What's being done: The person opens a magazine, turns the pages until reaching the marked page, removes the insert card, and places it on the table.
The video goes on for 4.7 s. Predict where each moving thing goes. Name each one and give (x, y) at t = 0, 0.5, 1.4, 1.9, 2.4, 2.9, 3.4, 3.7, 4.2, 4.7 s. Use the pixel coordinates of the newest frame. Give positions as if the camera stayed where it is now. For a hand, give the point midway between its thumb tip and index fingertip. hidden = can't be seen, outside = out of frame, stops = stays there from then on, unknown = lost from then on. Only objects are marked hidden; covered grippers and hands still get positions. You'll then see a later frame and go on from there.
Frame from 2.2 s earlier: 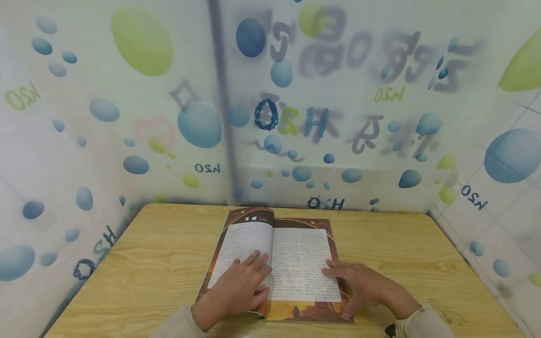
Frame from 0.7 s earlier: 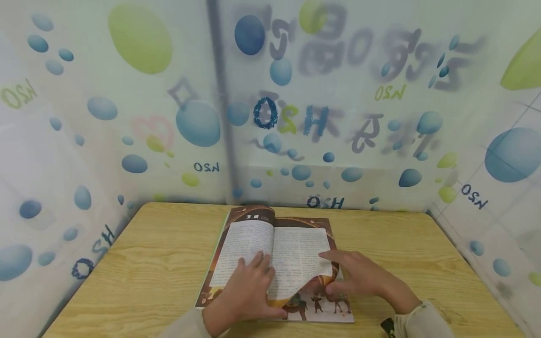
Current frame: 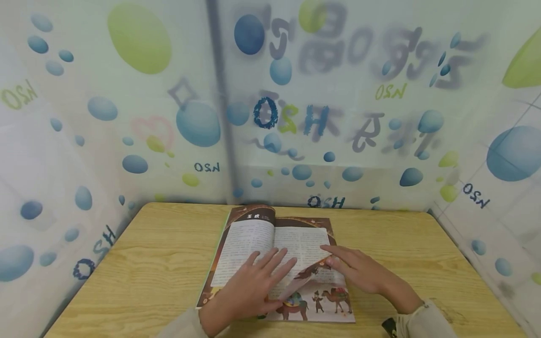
left hand: (287, 283) (290, 291) (277, 290) (271, 289) (268, 284) (266, 284) (265, 284) (265, 285) (270, 288) (273, 295)
right hand: (321, 253) (323, 250) (324, 283) (326, 292) (326, 292) (326, 291) (324, 288) (323, 285) (320, 279) (319, 271)

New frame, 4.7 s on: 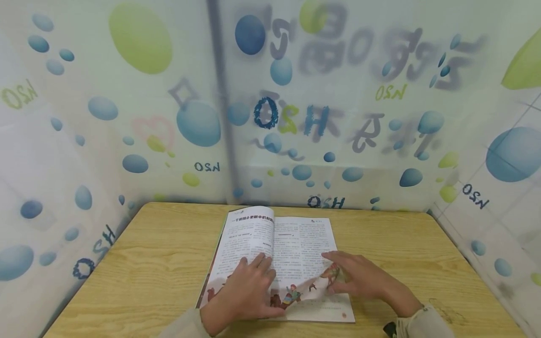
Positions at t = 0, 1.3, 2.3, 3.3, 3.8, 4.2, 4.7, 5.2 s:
left hand: (273, 294) (288, 291) (280, 291) (274, 286) (270, 282) (267, 282) stops
right hand: (319, 271) (326, 249) (327, 292) stops

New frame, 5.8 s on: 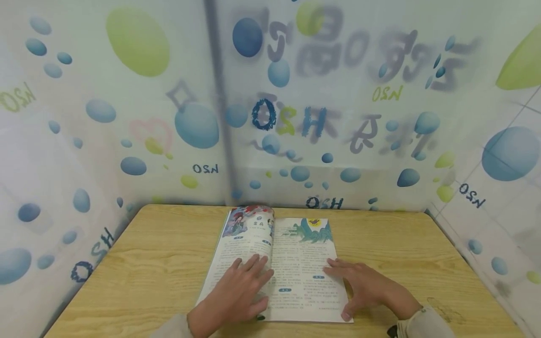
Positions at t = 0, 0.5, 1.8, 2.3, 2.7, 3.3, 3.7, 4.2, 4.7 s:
left hand: (266, 285) (275, 286) (293, 290) (296, 292) (291, 295) (282, 292) (278, 294) (276, 294) (274, 294)
right hand: (326, 292) (325, 290) (321, 269) (325, 250) (324, 251) (328, 253) (323, 273) (325, 293) (325, 293)

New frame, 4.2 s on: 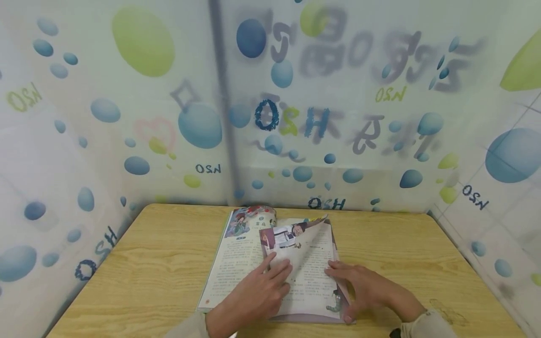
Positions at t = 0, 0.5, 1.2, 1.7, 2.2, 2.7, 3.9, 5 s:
left hand: (278, 294) (276, 294) (270, 292) (268, 287) (268, 288) (267, 286) (275, 296) (288, 300)

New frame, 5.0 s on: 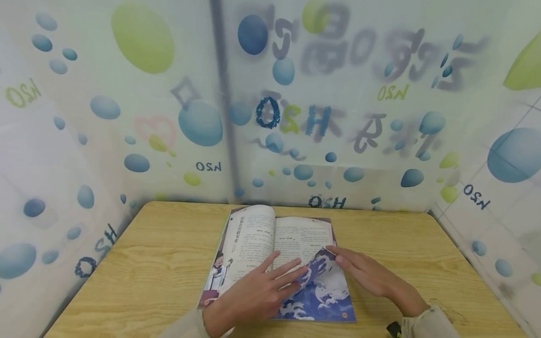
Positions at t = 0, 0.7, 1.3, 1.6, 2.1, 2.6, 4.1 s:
left hand: (288, 298) (284, 300) (280, 301) (275, 293) (274, 292) (273, 294) (268, 286)
right hand: (329, 251) (334, 252) (328, 290) (329, 293) unknown

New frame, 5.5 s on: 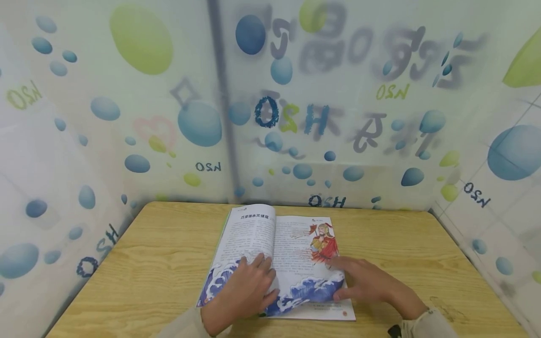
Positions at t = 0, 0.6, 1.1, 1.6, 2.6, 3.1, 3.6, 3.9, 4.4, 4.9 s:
left hand: (269, 283) (293, 297) (300, 283) (298, 287) (281, 291) (276, 292) (272, 285) (273, 284) (271, 279) (269, 278)
right hand: (324, 278) (321, 270) (321, 260) (326, 253) (324, 270) (327, 289) stops

